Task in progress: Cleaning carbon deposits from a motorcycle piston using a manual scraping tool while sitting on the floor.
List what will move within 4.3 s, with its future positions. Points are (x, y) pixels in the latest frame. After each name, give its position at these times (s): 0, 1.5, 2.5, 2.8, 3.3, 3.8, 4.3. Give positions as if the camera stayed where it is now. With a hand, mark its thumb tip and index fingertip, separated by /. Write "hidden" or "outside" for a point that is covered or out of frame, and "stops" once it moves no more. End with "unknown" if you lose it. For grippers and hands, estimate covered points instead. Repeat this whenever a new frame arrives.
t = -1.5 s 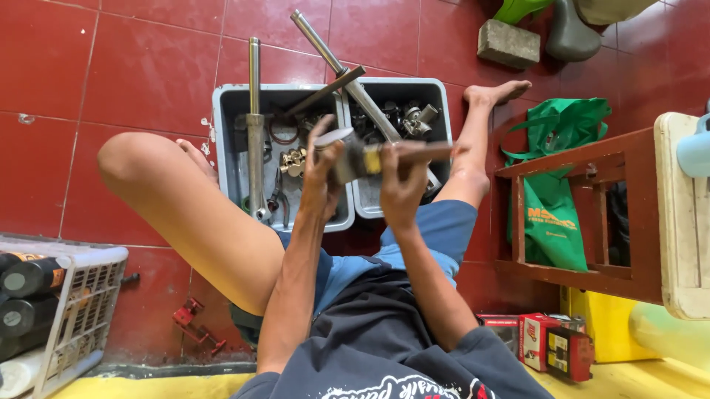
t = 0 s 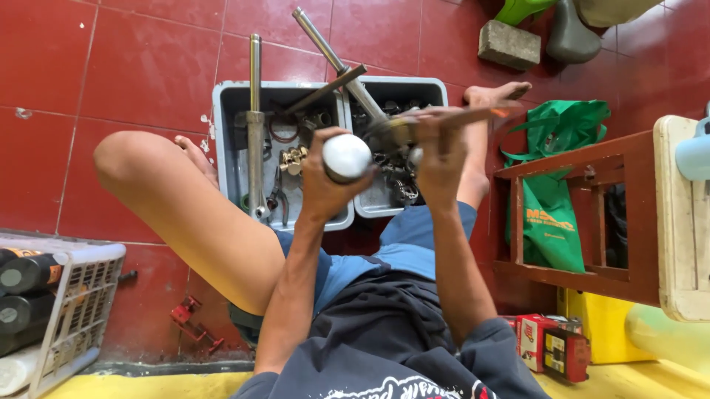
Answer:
silver motorcycle piston: (346, 158) (348, 155) (352, 158) (352, 158) (335, 155) (295, 119) (293, 125)
wooden-handled brush with orange tip: (438, 121) (417, 157) (422, 170) (429, 169) (420, 156) (411, 129) (410, 161)
left hand: (376, 174)/(347, 134) (382, 176)/(333, 131) (362, 156)/(349, 141) (335, 140)/(358, 142) (311, 131)/(348, 142) (307, 118)/(281, 100) (303, 136)/(284, 113)
right hand: (426, 115)/(421, 118) (390, 150)/(389, 150) (403, 163)/(404, 156) (410, 162)/(410, 154) (388, 146)/(391, 149) (402, 126)/(398, 128) (402, 160)/(402, 167)

